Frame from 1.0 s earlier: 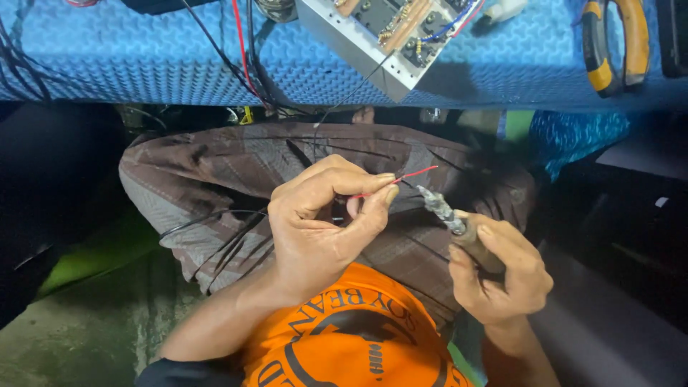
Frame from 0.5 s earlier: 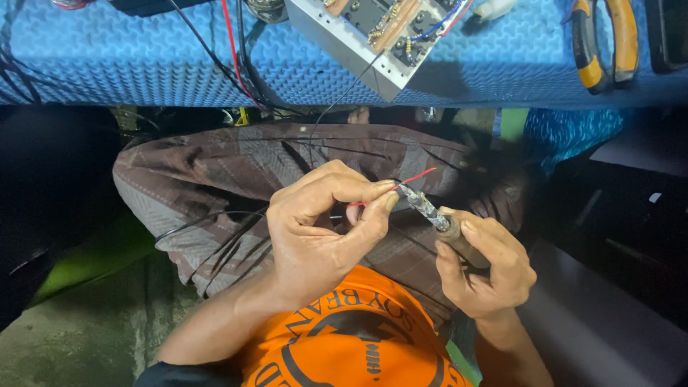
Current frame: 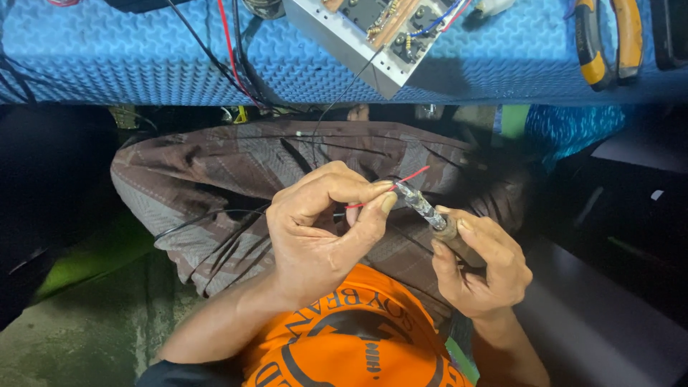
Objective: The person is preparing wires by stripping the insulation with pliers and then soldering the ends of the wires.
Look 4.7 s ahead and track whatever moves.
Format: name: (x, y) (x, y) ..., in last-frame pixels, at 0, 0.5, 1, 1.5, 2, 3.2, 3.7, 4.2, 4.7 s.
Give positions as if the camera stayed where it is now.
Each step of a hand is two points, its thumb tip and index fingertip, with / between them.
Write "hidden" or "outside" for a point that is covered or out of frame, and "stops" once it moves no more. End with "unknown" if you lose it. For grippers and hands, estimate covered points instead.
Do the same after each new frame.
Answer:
soldering iron with wooden handle: (440, 224) (436, 224) (498, 207) (491, 182) (465, 191) (442, 167) (431, 158) (427, 159) (447, 162)
thin red and black wires: (391, 188) (391, 188) (397, 190) (412, 214) (415, 214) (417, 214) (418, 217) (416, 214) (408, 211)
left hand: (390, 196)/(390, 195) (386, 197)/(389, 207) (388, 200)/(394, 203) (402, 218)/(405, 219) (408, 219)/(411, 221) (413, 219)/(414, 215) (411, 225)/(412, 219) (408, 221)/(409, 216) (405, 216)/(408, 205)
right hand: (438, 244)/(459, 228) (433, 243)/(456, 230) (469, 234)/(484, 240) (449, 191)/(446, 214) (471, 187)/(440, 213) (433, 205)/(432, 204) (426, 226)/(436, 203) (422, 213)/(434, 205) (438, 204)/(440, 203)

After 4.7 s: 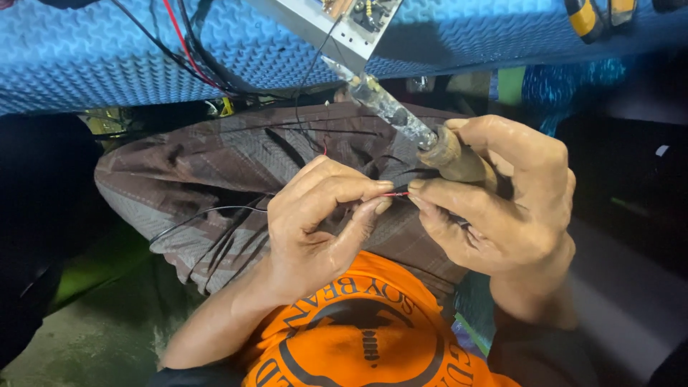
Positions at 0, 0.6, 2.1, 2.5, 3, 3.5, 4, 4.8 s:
soldering iron with wooden handle: (425, 138) (443, 204) (425, 204) (428, 207) (476, 191) (475, 108) (441, 101) (468, 104)
thin red and black wires: (387, 195) (342, 170) (349, 169) (351, 169) (349, 163) (351, 181) (360, 198) (350, 196)
left hand: (384, 201)/(386, 188) (338, 172)/(337, 173) (347, 180)/(343, 178) (347, 178)/(347, 179) (340, 176)/(344, 182) (343, 188)/(346, 190) (354, 204)/(355, 200) (347, 201)/(344, 204)
right hand: (419, 183)/(421, 182) (448, 224)/(477, 217) (430, 219)/(453, 219) (432, 225)/(457, 224) (461, 224)/(485, 223) (420, 159)/(426, 170) (416, 173)/(405, 175) (425, 180)/(429, 184)

